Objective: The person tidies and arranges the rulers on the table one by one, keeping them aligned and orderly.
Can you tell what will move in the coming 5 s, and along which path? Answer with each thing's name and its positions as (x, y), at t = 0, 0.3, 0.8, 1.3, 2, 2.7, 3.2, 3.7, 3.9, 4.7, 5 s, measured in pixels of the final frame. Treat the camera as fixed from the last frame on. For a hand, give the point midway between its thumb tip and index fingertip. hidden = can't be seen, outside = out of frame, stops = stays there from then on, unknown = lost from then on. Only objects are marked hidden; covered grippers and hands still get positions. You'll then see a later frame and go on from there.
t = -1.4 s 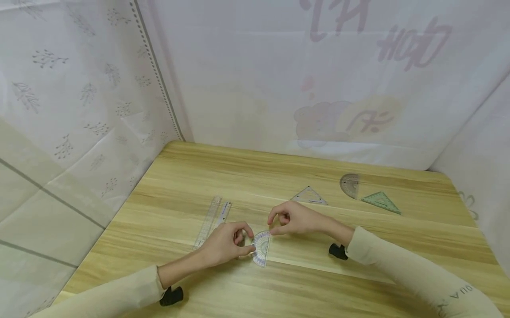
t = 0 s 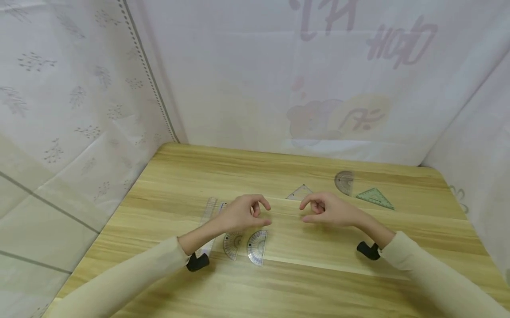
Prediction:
left hand: (263, 218) (265, 215) (266, 210) (268, 203) (276, 201) (281, 200) stops
right hand: (297, 217) (304, 213) (315, 212) (316, 206) (315, 201) stops

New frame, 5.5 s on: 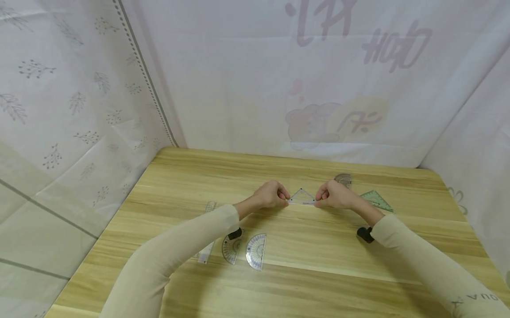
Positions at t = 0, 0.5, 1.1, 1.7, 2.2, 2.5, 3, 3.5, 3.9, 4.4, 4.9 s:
right hand: (311, 205) (310, 205) (305, 199) (300, 198) (301, 199) (300, 197) (300, 195) (298, 194) (302, 200) (303, 200) (303, 205)

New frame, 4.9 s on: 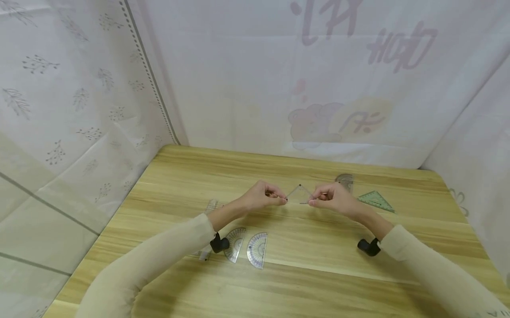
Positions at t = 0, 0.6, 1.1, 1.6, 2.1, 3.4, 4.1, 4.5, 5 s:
clear triangular set square: (299, 196) (302, 203) (301, 212) (300, 219) (299, 225) (300, 237) (298, 240) (299, 242) (298, 247)
left hand: (280, 203) (281, 210) (280, 220) (279, 228) (278, 233) (279, 246) (276, 248) (276, 248) (274, 253)
right hand: (306, 205) (309, 212) (309, 221) (309, 230) (310, 234) (312, 248) (309, 254) (309, 252) (308, 259)

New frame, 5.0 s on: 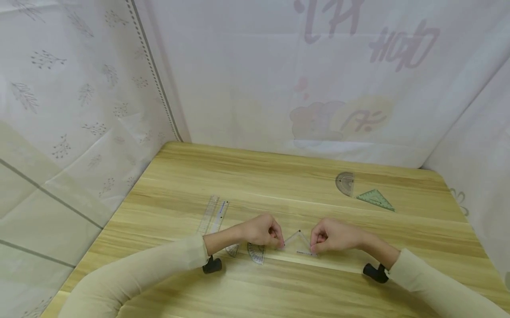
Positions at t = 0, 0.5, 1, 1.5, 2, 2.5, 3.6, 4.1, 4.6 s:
left hand: (275, 249) (273, 250) (272, 251) (276, 236) (285, 217) (293, 208) (311, 191) (323, 185) (329, 182)
right hand: (308, 255) (306, 256) (306, 256) (307, 241) (313, 223) (322, 215) (337, 194) (341, 186) (343, 183)

